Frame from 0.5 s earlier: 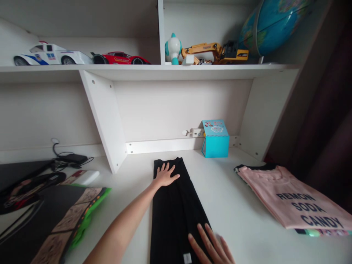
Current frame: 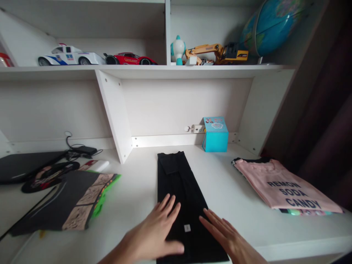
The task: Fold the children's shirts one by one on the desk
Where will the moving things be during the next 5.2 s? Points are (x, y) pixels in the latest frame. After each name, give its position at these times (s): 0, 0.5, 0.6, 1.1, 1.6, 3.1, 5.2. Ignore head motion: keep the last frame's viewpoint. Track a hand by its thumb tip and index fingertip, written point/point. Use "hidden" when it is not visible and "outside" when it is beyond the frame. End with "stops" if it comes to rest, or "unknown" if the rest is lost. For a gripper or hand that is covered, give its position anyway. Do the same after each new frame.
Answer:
black T-shirt with white lettering: (183, 205) (181, 203) (184, 192) (177, 180) (180, 169) (187, 188) hidden
left hand: (181, 247)/(183, 205) (161, 197)/(168, 190) (164, 177)/(168, 174) (162, 159)/(161, 160) (163, 153)/(164, 151) (180, 177)/(175, 167) unknown
right hand: outside/(200, 221) (221, 207)/(214, 195) (208, 179)/(204, 174) (184, 157)/(186, 157) (189, 147)/(190, 148) (195, 185)/(196, 175) unknown

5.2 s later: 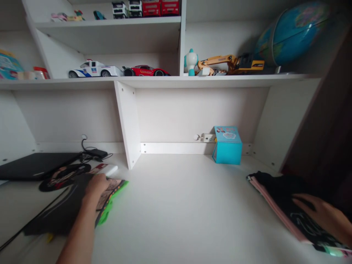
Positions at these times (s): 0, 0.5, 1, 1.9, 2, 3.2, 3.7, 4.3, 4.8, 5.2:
dark grey CHINA print T-shirt: hidden (85, 199) (101, 192) (176, 222) (190, 202) (188, 202) (186, 199) (171, 192) (204, 191) (200, 189)

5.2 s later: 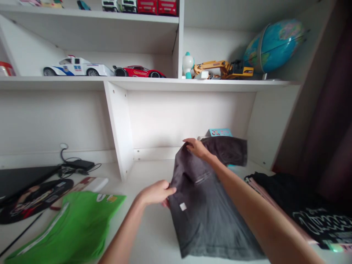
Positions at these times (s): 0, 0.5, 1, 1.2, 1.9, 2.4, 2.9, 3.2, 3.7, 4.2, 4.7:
dark grey CHINA print T-shirt: (209, 199) (183, 205) (184, 206) (185, 209) (189, 217) (204, 215) (201, 213) (201, 213) (203, 219) (205, 221) (204, 218)
left hand: (179, 192)/(175, 203) (175, 190)/(177, 186) (146, 165)/(140, 158) (168, 183)/(166, 176) (164, 208)/(165, 186) (159, 227)/(174, 196) (163, 187)/(160, 179) (163, 187)/(160, 179) (150, 183)/(150, 180) (152, 179)/(148, 176) (149, 178)/(147, 175)
right hand: (189, 146)/(182, 141) (194, 182)/(193, 178) (213, 164)/(215, 160) (202, 187)/(199, 180) (235, 227)/(229, 220) (233, 223)/(227, 210) (207, 191)/(211, 182) outside/(172, 242) outside/(158, 262) outside outside

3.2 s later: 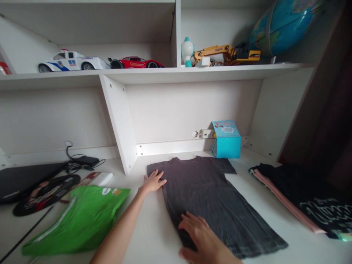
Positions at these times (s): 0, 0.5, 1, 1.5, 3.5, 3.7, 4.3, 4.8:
dark grey CHINA print T-shirt: (206, 203) (205, 209) (208, 211) (206, 209) (210, 212) (210, 212) (208, 215) (209, 212)
left hand: (166, 179)/(163, 172) (153, 176)/(153, 173) (155, 172)/(151, 169) (152, 171)/(150, 168) (181, 178)/(181, 173) (183, 181)/(181, 173) stops
right hand: (182, 258)/(176, 231) outside/(162, 249) outside/(165, 258) outside/(170, 263) unknown

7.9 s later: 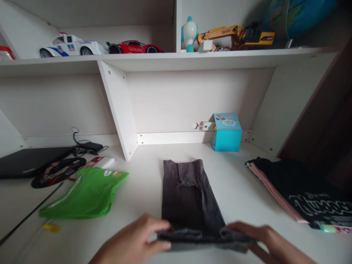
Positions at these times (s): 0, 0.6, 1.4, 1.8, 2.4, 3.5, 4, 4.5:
dark grey CHINA print T-shirt: (190, 208) (186, 174) (191, 160) (192, 201) (201, 203) (331, 184) (327, 197) (327, 197)
left hand: (168, 238)/(174, 230) (168, 161)/(168, 161) (166, 155)/(170, 151) (200, 210)/(206, 200) (171, 183)/(172, 172) (276, 159)/(258, 143) (176, 173)/(178, 170) (126, 174)/(125, 177)

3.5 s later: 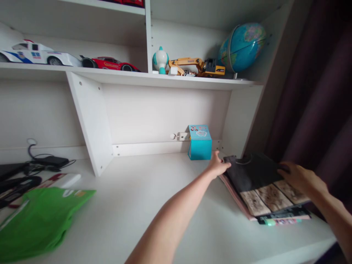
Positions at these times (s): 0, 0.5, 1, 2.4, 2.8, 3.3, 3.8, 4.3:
dark grey CHINA print T-shirt: (264, 185) (246, 196) stops
green T-shirt: (39, 222) (39, 222) (31, 222) (172, 248) (163, 242) (157, 228) (152, 225) (145, 138)
left hand: (231, 166)/(220, 153) (147, 187)/(149, 183) (90, 193)/(87, 196) (169, 232)/(178, 222) (179, 245)/(192, 226) (121, 189)/(117, 192) (97, 194)/(98, 189) (98, 146)/(91, 146)

